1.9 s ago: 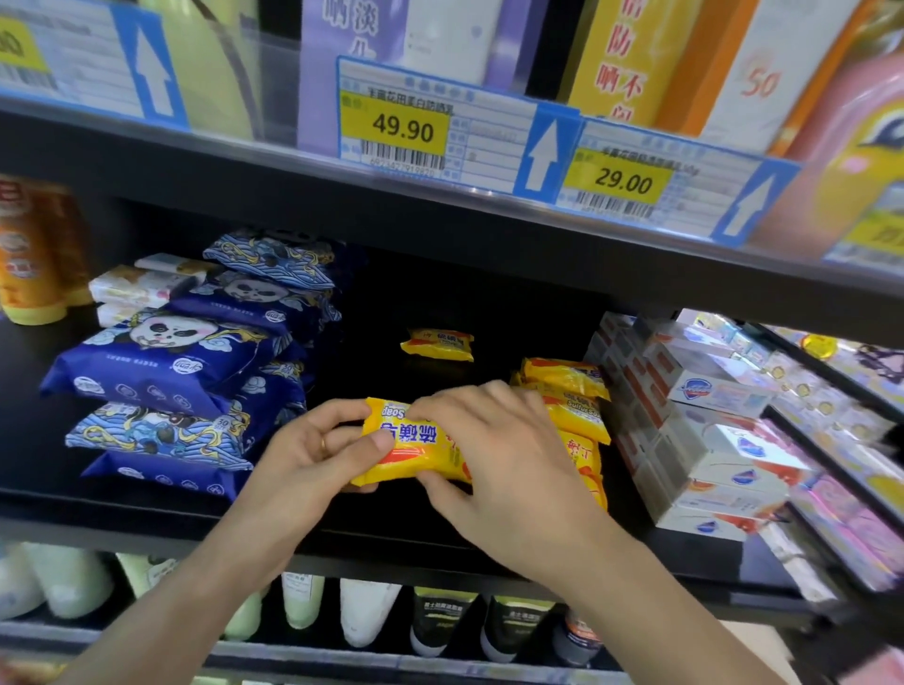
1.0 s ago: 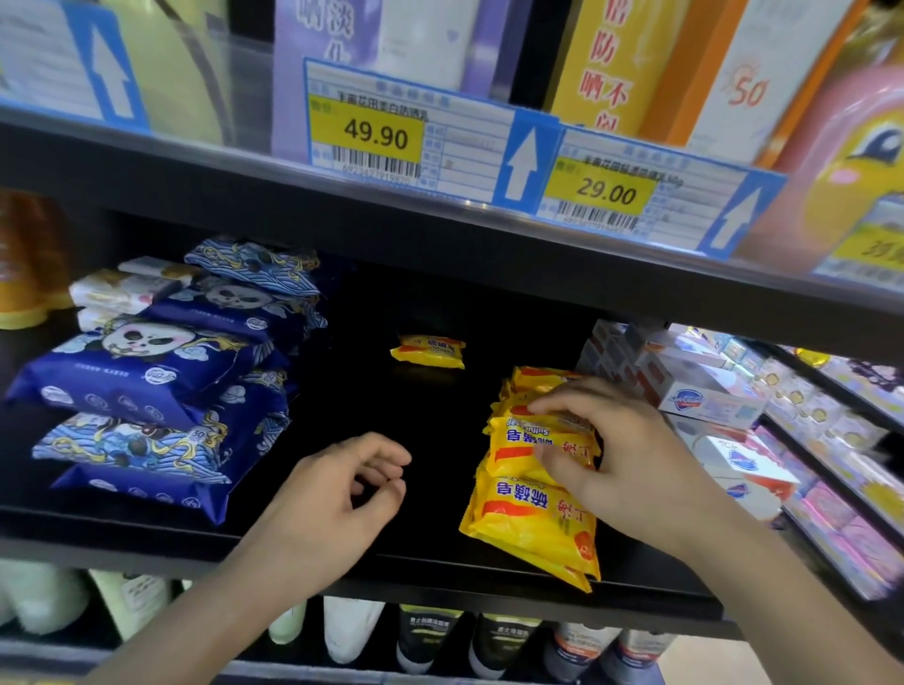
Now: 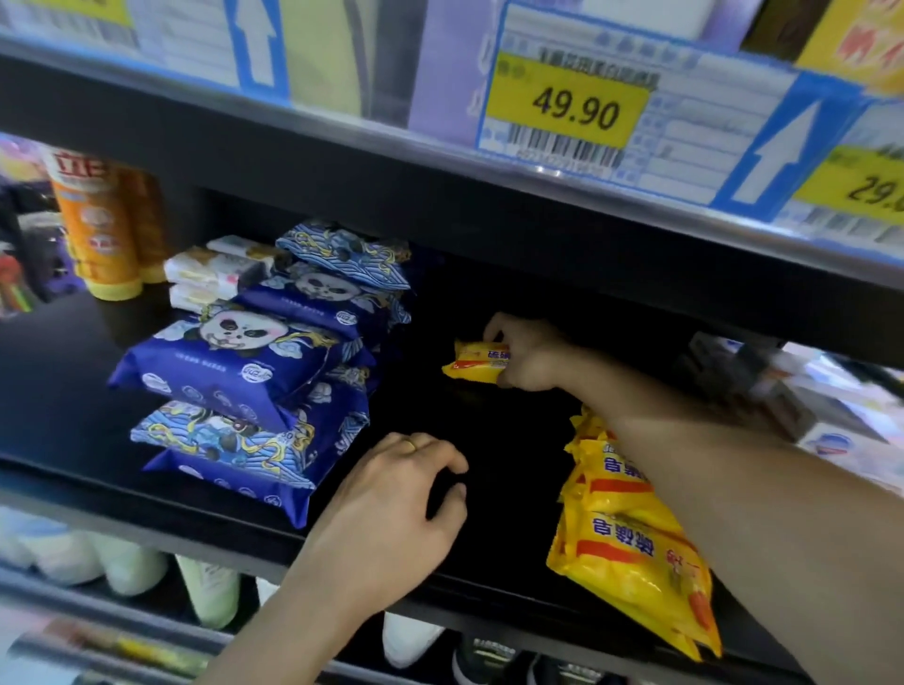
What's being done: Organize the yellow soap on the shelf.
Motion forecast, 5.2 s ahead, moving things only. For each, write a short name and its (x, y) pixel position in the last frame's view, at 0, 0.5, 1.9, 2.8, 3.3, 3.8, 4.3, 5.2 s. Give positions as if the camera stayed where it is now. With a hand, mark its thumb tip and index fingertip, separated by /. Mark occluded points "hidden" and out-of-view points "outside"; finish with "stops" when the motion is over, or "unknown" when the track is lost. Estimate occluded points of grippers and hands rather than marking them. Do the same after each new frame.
yellow soap packet: (483, 363) (541, 461) (579, 442) (620, 483) (640, 494) (625, 507) (589, 441) (527, 357)
yellow soap packet: (667, 411) (667, 411) (667, 411) (667, 411) (667, 411) (667, 411) (657, 406) (642, 399)
left hand: (464, 481)/(469, 460) (512, 413)/(503, 429) (482, 374)/(513, 457) (537, 460)/(535, 431) (548, 492)/(540, 431) (526, 542)/(550, 429) (544, 454)/(555, 380) (506, 357)/(512, 331)
right hand: (501, 384)/(484, 339) (545, 482)/(520, 402) (573, 467)/(581, 426) (662, 463)/(656, 418) (673, 409)/(584, 447) (600, 479)/(576, 431) (607, 437)/(613, 394) (644, 407)/(620, 374)

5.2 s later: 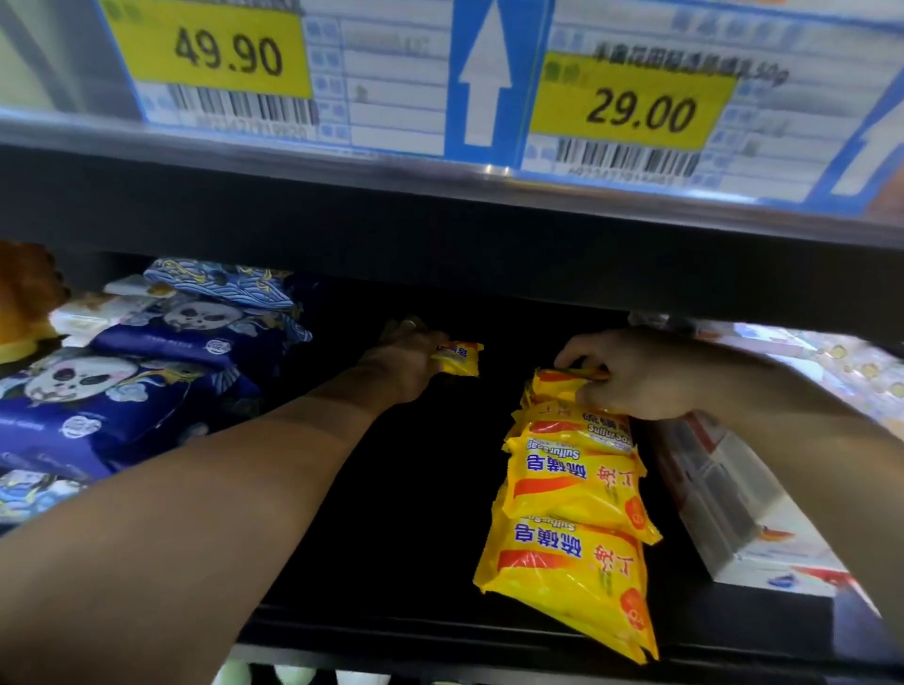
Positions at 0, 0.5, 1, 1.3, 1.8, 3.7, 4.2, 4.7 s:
yellow soap packet: (579, 480) (579, 480) (579, 480) (579, 480) (579, 480) (579, 480) (561, 472) (481, 355)
yellow soap packet: (569, 384) (521, 326) (445, 338) (452, 340) (453, 349) (453, 349) (453, 349) hidden
yellow soap packet: hidden (564, 388) (564, 388) (564, 388) (572, 400) (455, 322) stops
yellow soap packet: (568, 562) (568, 562) (568, 562) (568, 562) (568, 562) (568, 562) (495, 489) (441, 436)
left hand: (442, 360)/(448, 331) (432, 365)/(431, 326) (392, 432)/(422, 401) (448, 430)/(465, 404) (596, 497)/(610, 428) (513, 428)/(515, 391) unknown
right hand: (574, 391)/(550, 360) (534, 331)/(522, 327) (453, 343)/(436, 324) (470, 334)/(456, 321) (583, 434)/(552, 404) (518, 369)/(515, 376) (549, 510)/(509, 453) (475, 347)/(470, 329)

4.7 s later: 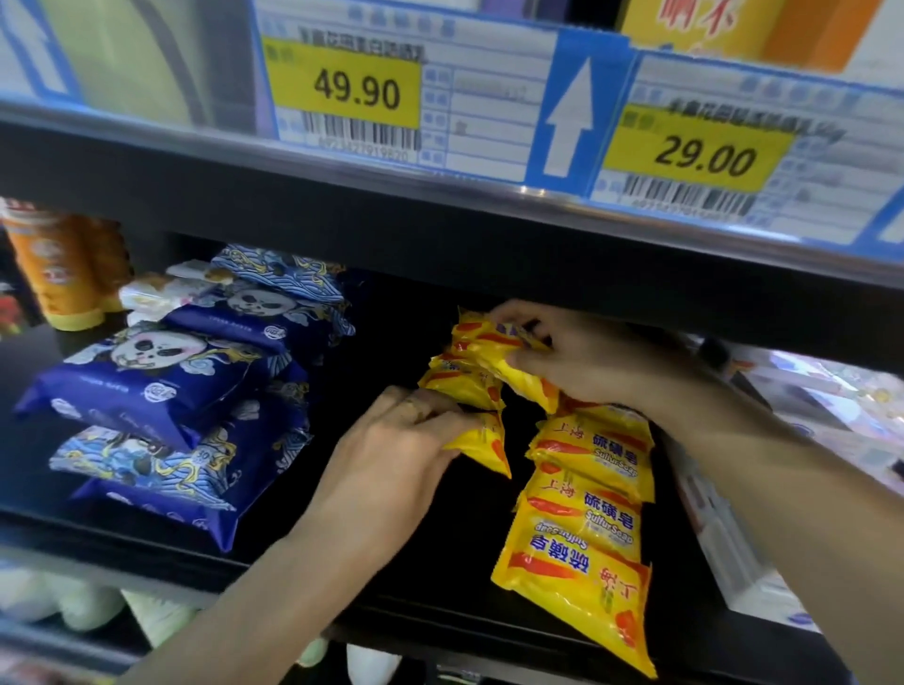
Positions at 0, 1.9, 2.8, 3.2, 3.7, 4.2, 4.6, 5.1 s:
yellow soap packet: (511, 363) (470, 375) (470, 375) (470, 375) (470, 375) hidden hidden hidden
yellow soap packet: (466, 436) (467, 412) (467, 412) (467, 412) (467, 412) hidden hidden hidden
yellow soap packet: (575, 576) (472, 496) (445, 478) stops
yellow soap packet: (596, 448) (539, 367) (474, 347) stops
yellow soap packet: (582, 511) (582, 511) (582, 511) (590, 523) (498, 472) (456, 453) (456, 453) (449, 446)
yellow soap packet: hidden (599, 422) (599, 422) (594, 410) (550, 388) (455, 378) (465, 397) (465, 397)
left hand: (454, 450)/(485, 418) (468, 514)/(488, 486) (544, 529)/(561, 463) (581, 537)/(613, 498) (474, 514)/(503, 462) (463, 447)/(488, 408) (448, 500)/(470, 442) (454, 552)/(468, 542)
right hand: (508, 354)/(503, 337) (538, 366)/(518, 336) (547, 377)/(531, 362) (587, 420)/(571, 386) (543, 397)/(527, 374) (460, 391)/(441, 377) (555, 401)/(541, 381) (582, 464)/(569, 423)

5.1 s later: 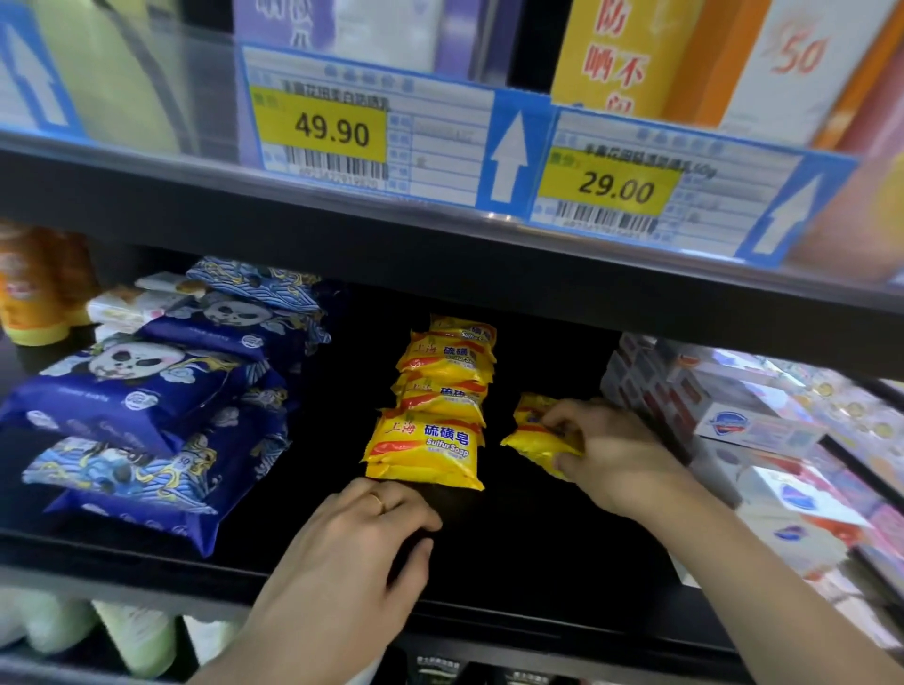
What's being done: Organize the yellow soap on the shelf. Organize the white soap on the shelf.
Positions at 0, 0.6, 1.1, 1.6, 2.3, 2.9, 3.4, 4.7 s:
yellow soap packet: (545, 449) (436, 388) (435, 398) stops
yellow soap packet: (537, 411) (537, 411) (542, 417) (548, 432) (431, 371) (455, 368) stops
white soap box with red pomegranate print: hidden hidden (786, 509) (786, 509) (786, 509) (786, 509) (786, 509) (717, 590)
left hand: (431, 544)/(445, 535) (425, 554)/(446, 527) (405, 622)/(416, 523) (384, 654)/(402, 521) (375, 653)/(397, 496) (497, 584)/(514, 519) (607, 612)/(596, 568) (725, 630)/(682, 559)
right hand: (551, 459)/(537, 421) (435, 401)/(426, 365) (546, 447)/(528, 404) (557, 444)/(534, 414) (455, 371)/(444, 356) (574, 615)/(562, 595) (834, 544)/(861, 484) (892, 610)/(788, 547)

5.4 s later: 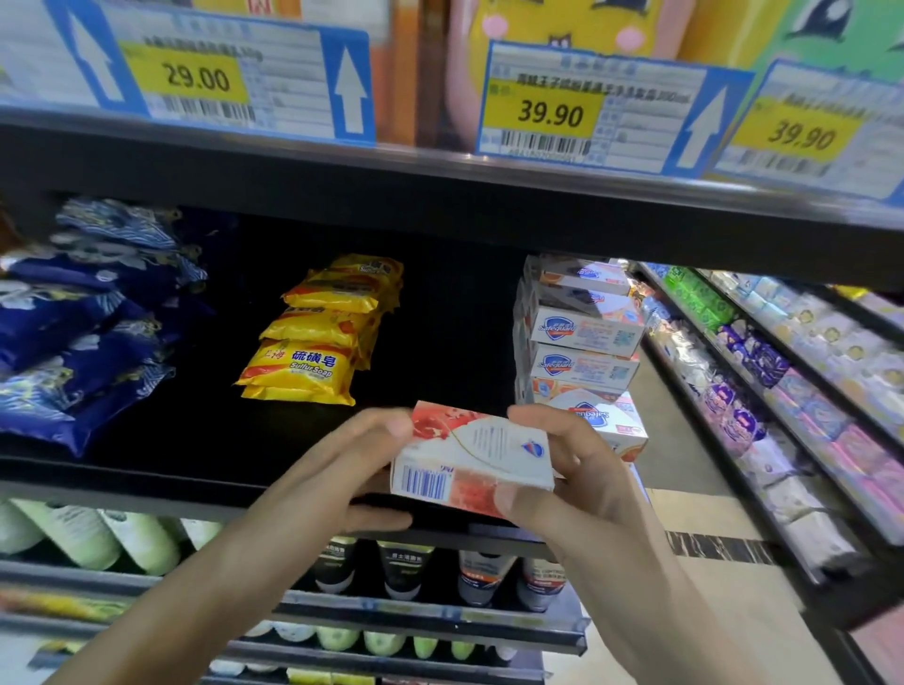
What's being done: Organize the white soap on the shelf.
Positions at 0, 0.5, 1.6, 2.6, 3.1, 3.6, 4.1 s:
white soap box with red pomegranate print: (473, 459) (446, 478) (426, 482) (444, 354) (433, 348) stops
white soap box with orange grapefruit print: (590, 421) (590, 421) (590, 421) (590, 421) (579, 420) (533, 415) (471, 450)
left hand: (409, 423)/(432, 413) (432, 472)/(446, 449) (436, 517)/(453, 431) (434, 362)/(456, 321) (455, 400)/(470, 362) (409, 443)/(438, 446) (454, 454)/(455, 430)
right hand: (503, 509)/(506, 432) (471, 544)/(489, 411) (458, 523)/(474, 431) (580, 361)/(588, 300) (588, 361)/(592, 306) (538, 460)/(539, 406) (495, 503)/(552, 395)

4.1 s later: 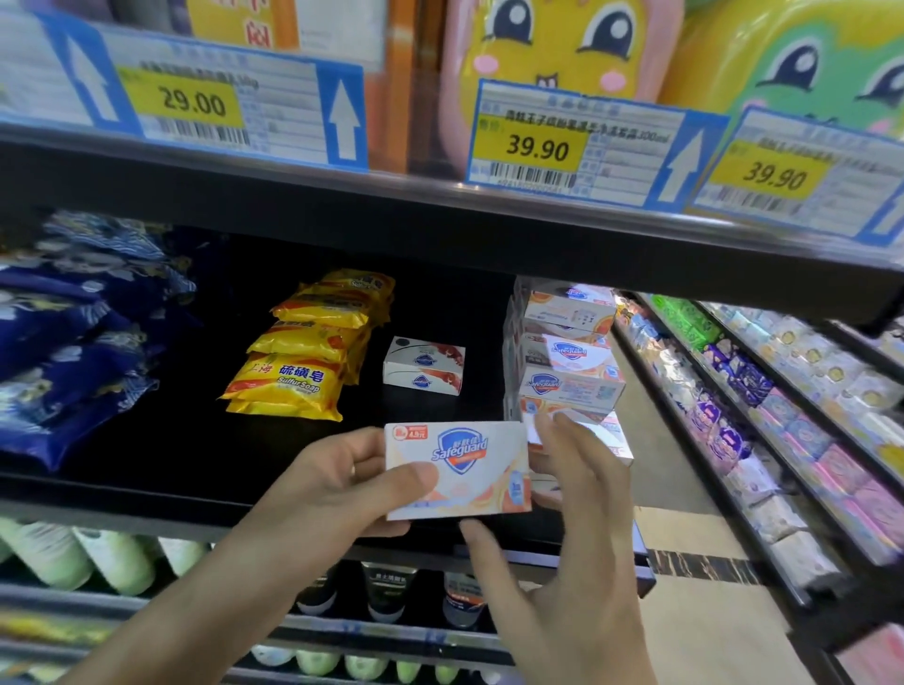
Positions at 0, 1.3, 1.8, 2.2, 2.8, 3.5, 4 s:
white soap box with orange grapefruit print: (458, 469) (431, 475) (420, 488) (417, 475) (416, 490) (415, 430) (428, 406)
left hand: (440, 474)/(442, 449) (380, 441)/(402, 467) (399, 497)/(412, 458) (391, 521)/(395, 451) (412, 550)/(418, 420) (416, 461)/(422, 379) (425, 414)/(438, 364)
right hand: (480, 524)/(538, 416) (470, 545)/(471, 437) (453, 564)/(468, 436) (470, 471)/(446, 459) (444, 538)/(469, 439) (507, 494)/(518, 447) (506, 494)/(512, 460)

